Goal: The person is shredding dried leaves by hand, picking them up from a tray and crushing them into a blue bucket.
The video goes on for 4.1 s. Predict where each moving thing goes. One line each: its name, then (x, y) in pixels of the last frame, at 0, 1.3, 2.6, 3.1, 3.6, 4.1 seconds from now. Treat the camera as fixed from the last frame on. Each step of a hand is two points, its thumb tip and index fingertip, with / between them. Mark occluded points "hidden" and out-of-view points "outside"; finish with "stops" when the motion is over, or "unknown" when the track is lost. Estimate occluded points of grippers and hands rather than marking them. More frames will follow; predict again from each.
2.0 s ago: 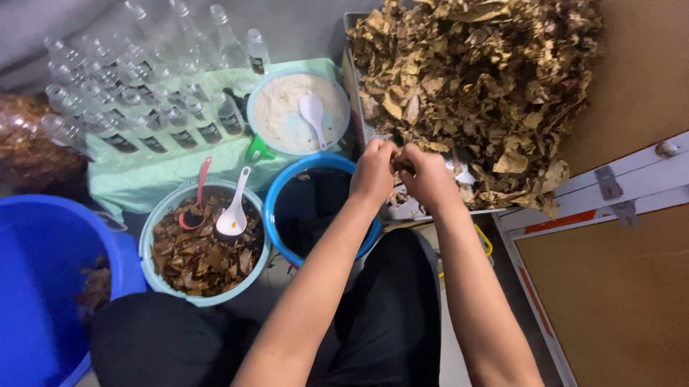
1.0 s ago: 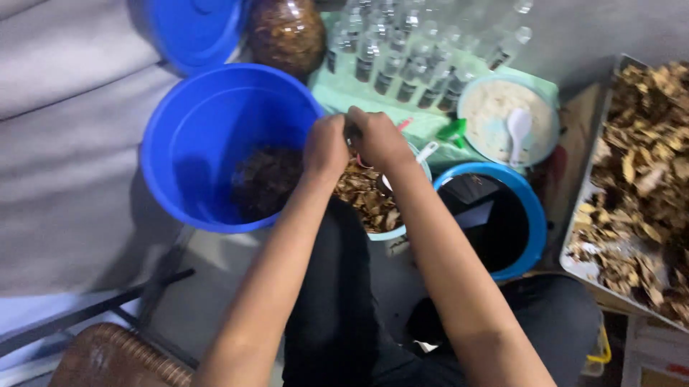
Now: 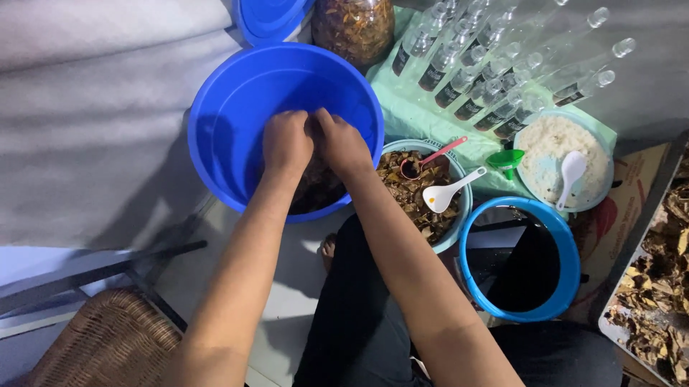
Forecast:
handful of dried brown leaves: (313, 132) (325, 148) hidden hidden hidden hidden
left hand: (300, 127)/(306, 123) (308, 147)/(317, 128) (343, 134)/(347, 139) (449, 161)/(432, 166) (603, 237)/(610, 229) (688, 251)/outside
right hand: (322, 136)/(318, 116) (337, 143)/(328, 134) (358, 144)/(352, 134) (500, 186)/(497, 201) (658, 258)/(676, 255) (673, 251)/outside

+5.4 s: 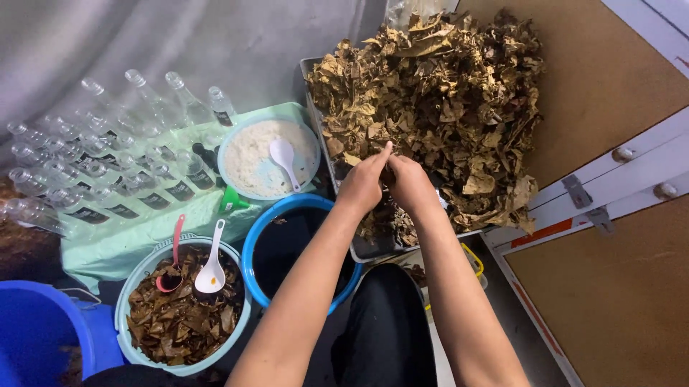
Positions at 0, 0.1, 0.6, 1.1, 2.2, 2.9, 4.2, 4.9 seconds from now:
handful of dried brown leaves: (386, 175) (386, 175) (361, 175) (210, 223) outside outside outside (56, 386)
left hand: (369, 179)/(388, 143) (369, 178)/(388, 148) (342, 172)/(344, 186) (190, 236)/(203, 235) outside outside outside outside
right hand: (388, 178)/(386, 170) (384, 175)/(390, 171) (371, 185)/(363, 173) (226, 226)/(218, 219) (78, 360)/(60, 363) (51, 381)/outside (65, 374)/(35, 374) (67, 363)/(69, 360)

